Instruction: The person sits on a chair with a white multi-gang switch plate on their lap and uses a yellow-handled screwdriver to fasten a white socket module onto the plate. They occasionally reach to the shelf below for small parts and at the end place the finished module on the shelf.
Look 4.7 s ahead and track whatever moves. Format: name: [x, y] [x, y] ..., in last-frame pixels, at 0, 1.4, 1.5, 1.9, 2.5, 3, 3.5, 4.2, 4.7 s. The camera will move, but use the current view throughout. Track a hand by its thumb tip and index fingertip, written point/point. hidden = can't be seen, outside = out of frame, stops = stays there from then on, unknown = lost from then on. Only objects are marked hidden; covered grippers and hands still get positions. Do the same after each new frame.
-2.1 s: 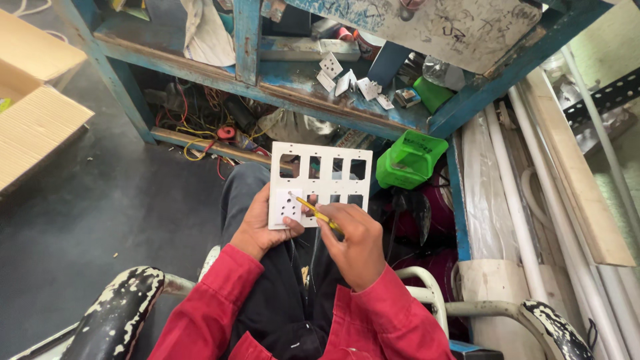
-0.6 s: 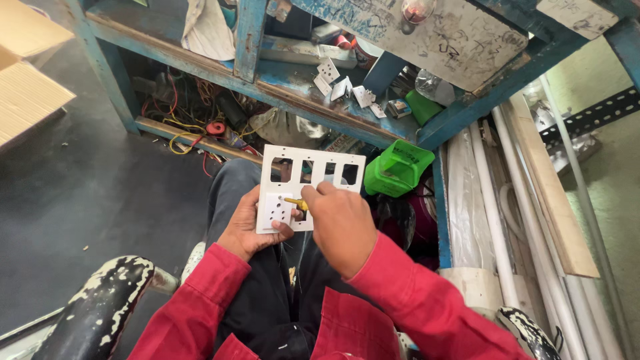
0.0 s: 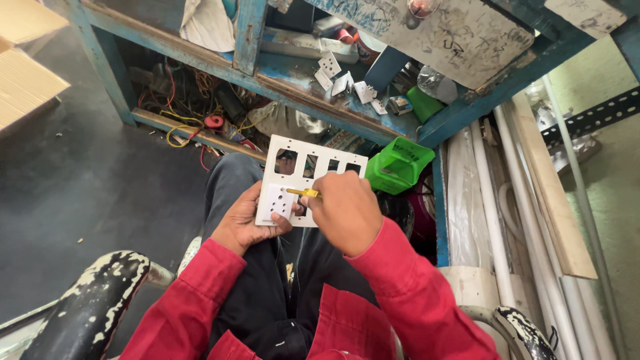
white multi-gang switch plate with socket: [311, 185] [316, 185] [316, 185] [313, 184] [303, 178] stops
yellow-handled screwdriver: [309, 193] [296, 195] [296, 195] [292, 195] [303, 202] [291, 200] [286, 196] [286, 196] [295, 204]
left hand: [272, 179]/[299, 185] [277, 180]/[297, 183] [276, 180]/[296, 183] [274, 179]/[292, 183] [262, 183]/[283, 179] [260, 182]/[279, 182] [260, 179]/[279, 181] stops
right hand: [305, 197]/[315, 198] [299, 200]/[311, 208] [303, 205]/[311, 206] [306, 212]/[310, 208] [300, 209]/[305, 200] [292, 209]/[301, 214] [301, 214]/[299, 205] [290, 216]/[297, 209] [288, 205]/[293, 195]

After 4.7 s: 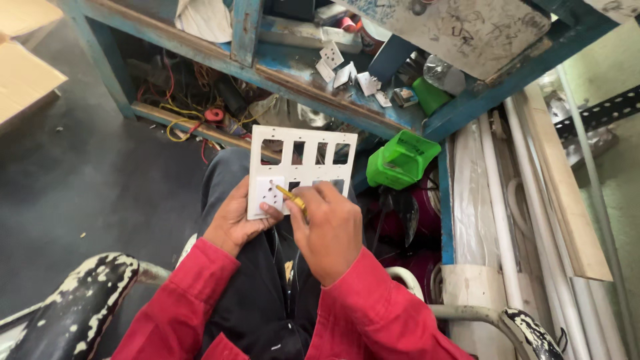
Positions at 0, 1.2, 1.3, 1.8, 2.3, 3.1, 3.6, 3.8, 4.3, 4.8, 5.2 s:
yellow-handled screwdriver: [295, 200] [296, 206] [296, 207] [289, 197] [292, 200] [291, 192] [288, 191] [282, 190] [277, 186] [276, 187] [284, 188]
right hand: [288, 202]/[293, 191] [308, 204]/[304, 210] [307, 207]/[303, 209] [289, 203]/[292, 199] [293, 209]/[301, 202] [292, 194]/[294, 191] [293, 197]/[297, 189] [289, 194]/[293, 197] [287, 202]/[288, 198] [269, 204]/[278, 197] [291, 201]/[288, 195]

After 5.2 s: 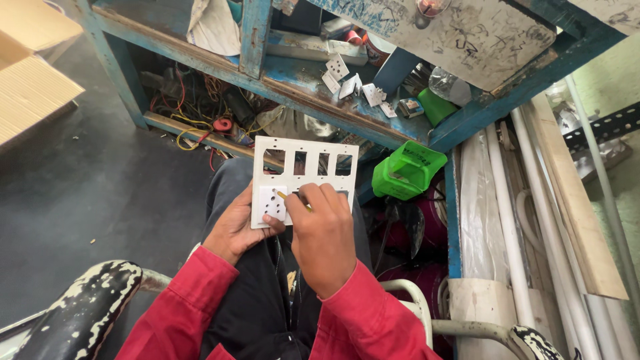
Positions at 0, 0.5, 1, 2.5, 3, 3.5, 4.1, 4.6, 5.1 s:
left hand: [258, 177]/[278, 178] [260, 178]/[281, 180] [261, 181]/[283, 181] [264, 185]/[282, 186] stops

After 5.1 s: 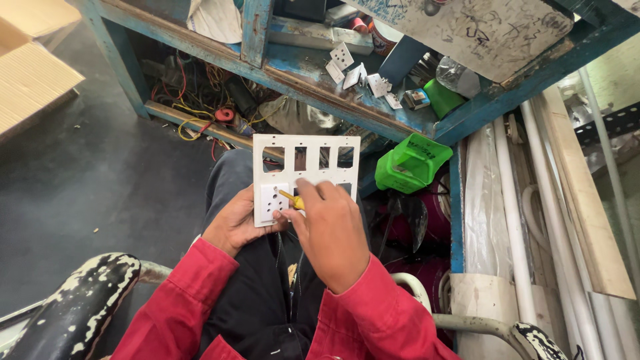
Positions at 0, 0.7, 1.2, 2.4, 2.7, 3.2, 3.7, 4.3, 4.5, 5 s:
white multi-gang switch plate with socket: [306, 179] [307, 178] [306, 180] [309, 179] [312, 178] [316, 178] [308, 196] [309, 198] [310, 202] [321, 208]
yellow-handled screwdriver: [296, 201] [289, 196] [297, 199] [292, 195] [298, 201] [308, 193] [322, 152] [317, 155] [323, 156] [383, 180]
left hand: [268, 179]/[288, 179] [266, 177]/[287, 179] [268, 180]/[288, 181] [274, 184]/[289, 185] [276, 183]/[289, 184] [280, 183]/[296, 182] [285, 195]/[300, 190] [269, 204]/[289, 197] [275, 204]/[293, 198] [286, 212]/[306, 212]
right hand: [293, 208]/[295, 193] [293, 211]/[283, 172] [295, 206]/[302, 194] [297, 213]/[298, 206] [299, 212]/[306, 210] [321, 208]/[319, 190] [299, 176]/[321, 149] [300, 174]/[318, 158] [305, 175]/[323, 161] [363, 182]/[380, 177]

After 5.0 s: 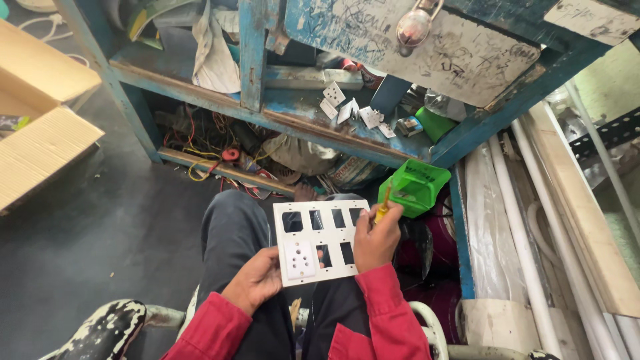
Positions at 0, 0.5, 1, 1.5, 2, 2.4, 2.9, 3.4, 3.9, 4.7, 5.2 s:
white multi-gang switch plate with socket: [325, 240] [328, 253] [326, 266] [329, 270] [332, 268] [330, 271] [332, 267] [335, 264] [335, 266] [317, 251] [315, 249]
yellow-handled screwdriver: [383, 208] [390, 224] [404, 245] [412, 242] [414, 241] [410, 242] [407, 246] [414, 251] [330, 281] [271, 250] [277, 248]
left hand: [291, 246]/[311, 244] [292, 250]/[310, 253] [277, 257]/[300, 261] [285, 263]/[304, 262] [281, 260]/[299, 261] [288, 261]/[303, 258] [288, 256]/[293, 249] [280, 246]/[295, 253] [276, 246]/[284, 248] [261, 247]/[266, 251] [266, 245]/[268, 249]
right hand: [363, 211]/[379, 205] [364, 239]/[395, 233] [376, 257]/[395, 257] [382, 255]/[399, 255] [383, 254]/[401, 255] [381, 255]/[398, 256] [382, 255]/[399, 262] [385, 254]/[401, 257] [336, 290]/[338, 275] [278, 262]/[277, 250] [285, 258]/[287, 252]

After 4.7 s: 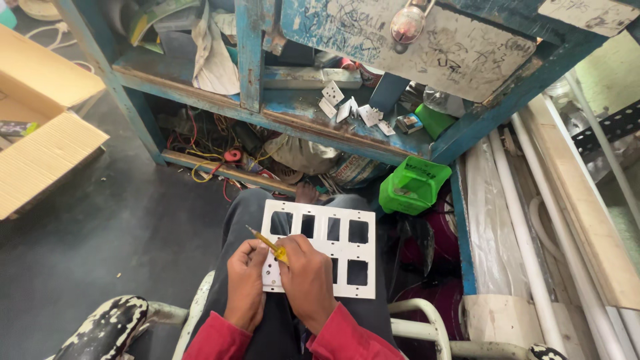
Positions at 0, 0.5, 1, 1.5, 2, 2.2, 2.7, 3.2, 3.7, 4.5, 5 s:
white multi-gang switch plate with socket: [319, 248] [317, 246] [314, 245] [317, 248] [316, 246] [316, 250] [317, 245] [318, 245] [321, 244] [282, 233] [284, 241]
yellow-handled screwdriver: [272, 247] [279, 245] [266, 242] [271, 254] [269, 242] [271, 258] [276, 246] [268, 238] [272, 258] [345, 146] [336, 137]
left hand: [263, 245]/[269, 249] [268, 243]/[271, 247] [264, 243]/[268, 244] [268, 241]/[272, 249] [267, 244]/[272, 250] [268, 246]/[272, 251] [269, 245]/[273, 249] [268, 242]/[273, 245] [275, 239]/[279, 246] [225, 247]/[232, 246] [225, 245]/[232, 247]
right hand: [280, 259]/[278, 247] [286, 256]/[288, 249] [281, 257]/[278, 245] [287, 263]/[283, 249] [277, 256]/[282, 245] [282, 268]/[279, 251] [278, 258]/[287, 247] [283, 251]/[277, 237] [289, 253]/[276, 241] [330, 153]/[343, 145] [322, 132]/[322, 140]

